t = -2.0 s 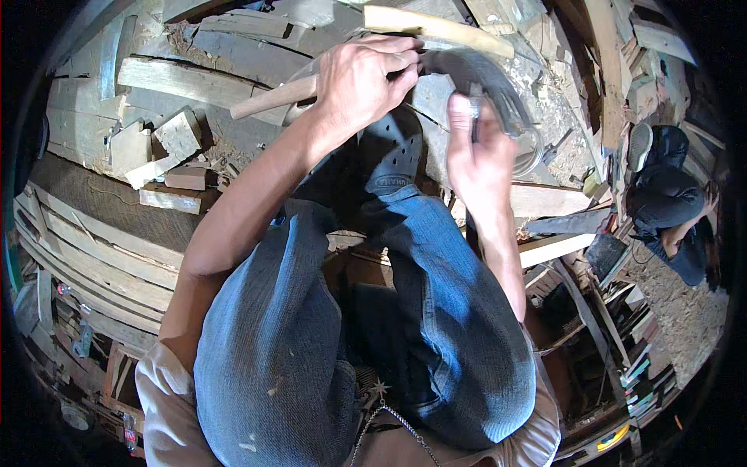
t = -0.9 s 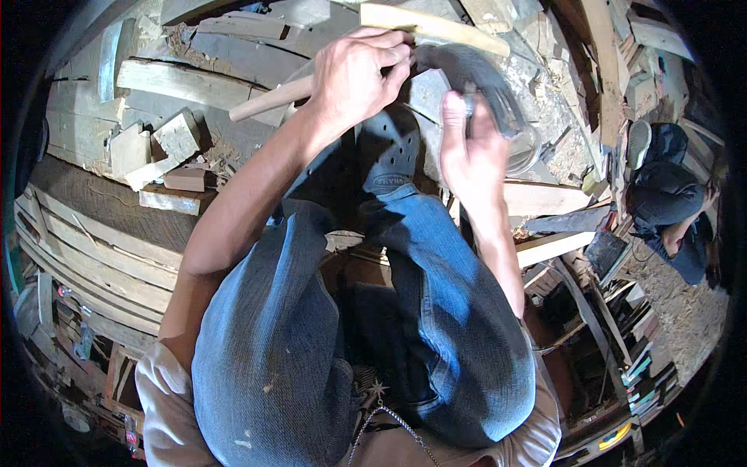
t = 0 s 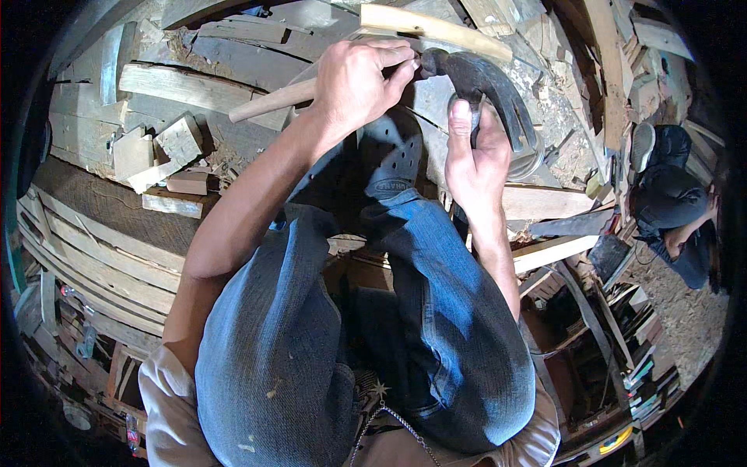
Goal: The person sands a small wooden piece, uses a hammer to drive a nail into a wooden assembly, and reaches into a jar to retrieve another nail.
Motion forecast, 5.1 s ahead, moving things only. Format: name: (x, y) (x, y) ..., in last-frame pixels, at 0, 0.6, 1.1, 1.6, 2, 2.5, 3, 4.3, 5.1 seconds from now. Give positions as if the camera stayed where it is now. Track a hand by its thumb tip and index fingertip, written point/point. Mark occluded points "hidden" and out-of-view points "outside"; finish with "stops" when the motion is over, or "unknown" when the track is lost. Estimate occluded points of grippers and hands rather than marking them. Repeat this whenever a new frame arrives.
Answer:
claw hammer: (473, 93) (472, 92) (577, 144) (553, 136) (474, 101) (467, 95) (455, 111) (493, 105) (477, 99)
left hand: (409, 65)/(409, 51) (406, 73)/(407, 58) (423, 69)/(418, 60) (417, 74)/(417, 64) (406, 75)/(411, 63) (407, 79)/(416, 67) (402, 63)/(411, 49) (416, 73)/(413, 66) (416, 74)/(415, 61)
right hand: (450, 105)/(454, 92) (452, 103)/(453, 95) (560, 146)/(538, 162) (535, 140)/(519, 164) (459, 111)/(464, 132) (450, 107)/(457, 118) (453, 136)/(460, 139) (484, 141)/(484, 118) (472, 133)/(477, 115)

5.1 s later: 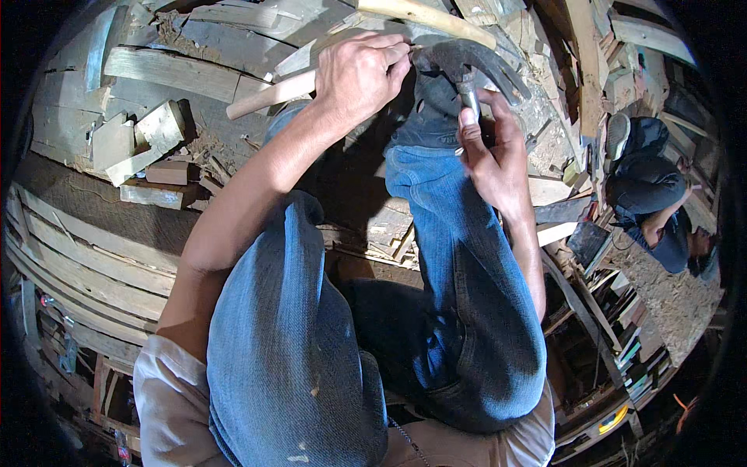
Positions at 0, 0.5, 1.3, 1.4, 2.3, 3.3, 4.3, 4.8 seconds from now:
claw hammer: (465, 82) (467, 72) (464, 77) (457, 71) (451, 66) (464, 75) stops
right hand: (461, 113)/(464, 97) (458, 102)/(467, 79) (457, 103)/(467, 81) (454, 102)/(465, 79) (448, 94)/(452, 85) (450, 104)/(463, 80) (446, 104)/(461, 77) (449, 100)/(463, 73)

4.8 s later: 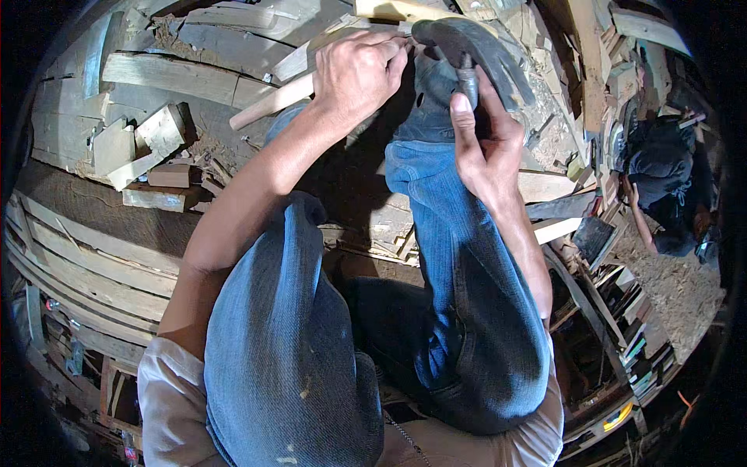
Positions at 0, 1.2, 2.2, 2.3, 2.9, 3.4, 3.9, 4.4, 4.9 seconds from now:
claw hammer: (466, 70) (472, 70) (457, 60) (454, 54) (479, 63) (513, 62) (457, 68) (459, 90) (452, 84)
long wooden piece: (306, 86) (307, 86) (307, 88) (302, 90) (302, 96) (323, 82) (303, 104) (296, 108) (295, 109)
left hand: (405, 50)/(402, 41) (405, 44)/(400, 37) (402, 46)/(400, 36) (398, 46)/(397, 37) (403, 53)/(393, 35) (396, 55)/(376, 39) (383, 56)/(373, 48) (388, 58)/(375, 50) (385, 61)/(373, 55)
right hand: (452, 96)/(466, 68) (449, 94)/(454, 76) (448, 86)/(449, 79) (446, 87)/(446, 76) (463, 91)/(477, 61) (511, 86)/(499, 73) (445, 77)/(434, 101) (441, 104)/(430, 118) (439, 100)/(425, 113)

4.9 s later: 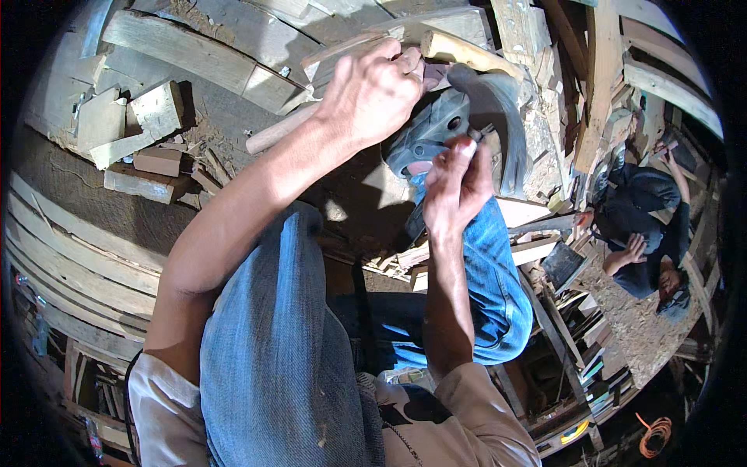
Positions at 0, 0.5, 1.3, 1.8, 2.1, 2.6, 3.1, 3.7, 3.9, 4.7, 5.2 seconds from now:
claw hammer: (482, 126) (474, 123) (491, 135) (490, 130) (491, 133) (474, 121) (482, 125) (469, 147) (470, 148) (460, 138) (479, 156)
long wooden piece: (313, 113) (314, 112) (318, 110) (315, 111) (314, 110) (316, 110) (313, 110) (300, 114) stops
left hand: (417, 84)/(406, 75) (411, 88)/(403, 81) (413, 93)/(406, 87) (411, 89)/(407, 79) (418, 80)/(404, 78) (408, 92)/(403, 86) (415, 91)/(411, 64) (397, 106)/(402, 78) (395, 107)/(394, 83) stops
right hand: (468, 140)/(448, 147) (465, 139)/(448, 145) (469, 145)/(452, 145) (473, 146)/(455, 145) (473, 147)/(456, 146) (463, 135)/(446, 139) (472, 143)/(449, 143) (449, 162)/(436, 156) (449, 166)/(436, 155) (449, 154)/(432, 155) (449, 160)/(435, 157)

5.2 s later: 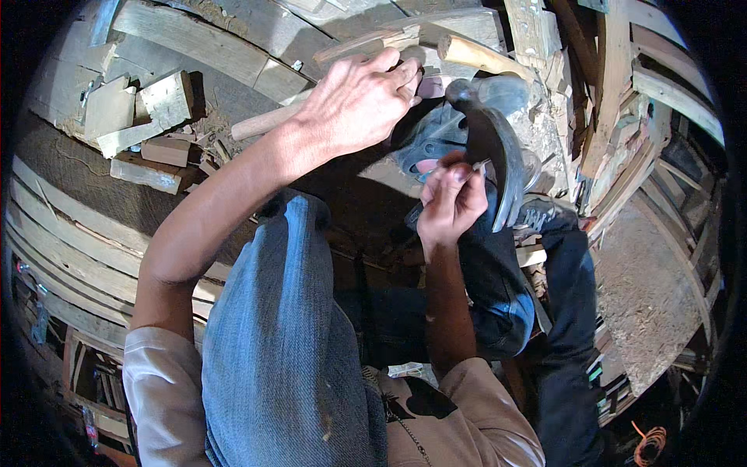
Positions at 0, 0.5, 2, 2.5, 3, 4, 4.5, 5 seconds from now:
claw hammer: (482, 154) (491, 146) (497, 140) (460, 124) (459, 124) (483, 135) (461, 125) (501, 143)
right hand: (453, 157)/(438, 154) (474, 156)/(445, 162) (476, 150)/(452, 161) (450, 140)/(436, 150) (453, 143)/(435, 157) (463, 150)/(442, 161) (453, 136)/(440, 157) (463, 149)/(452, 149)

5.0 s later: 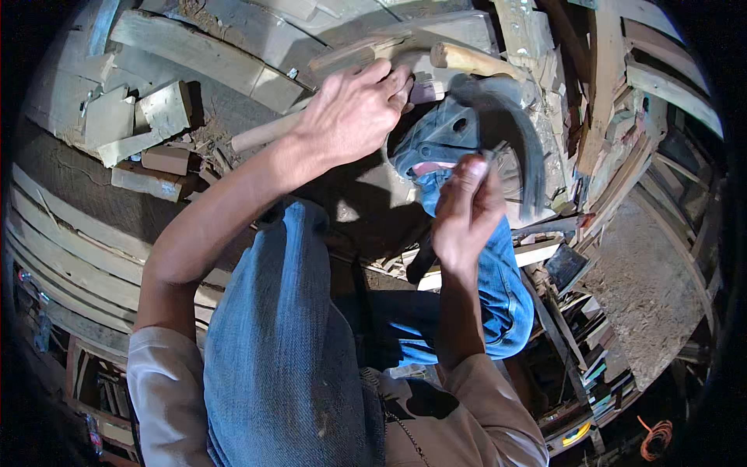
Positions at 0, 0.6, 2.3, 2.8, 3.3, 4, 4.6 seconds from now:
claw hammer: (495, 145) (502, 141) (498, 153) (485, 145) (490, 144) (506, 166) (466, 146)
right hand: (457, 152)/(447, 152) (467, 146)/(451, 156) (478, 159)/(458, 175) (457, 147)/(441, 162) (465, 154)/(446, 167) (470, 168)/(451, 176) (450, 164)/(434, 172)

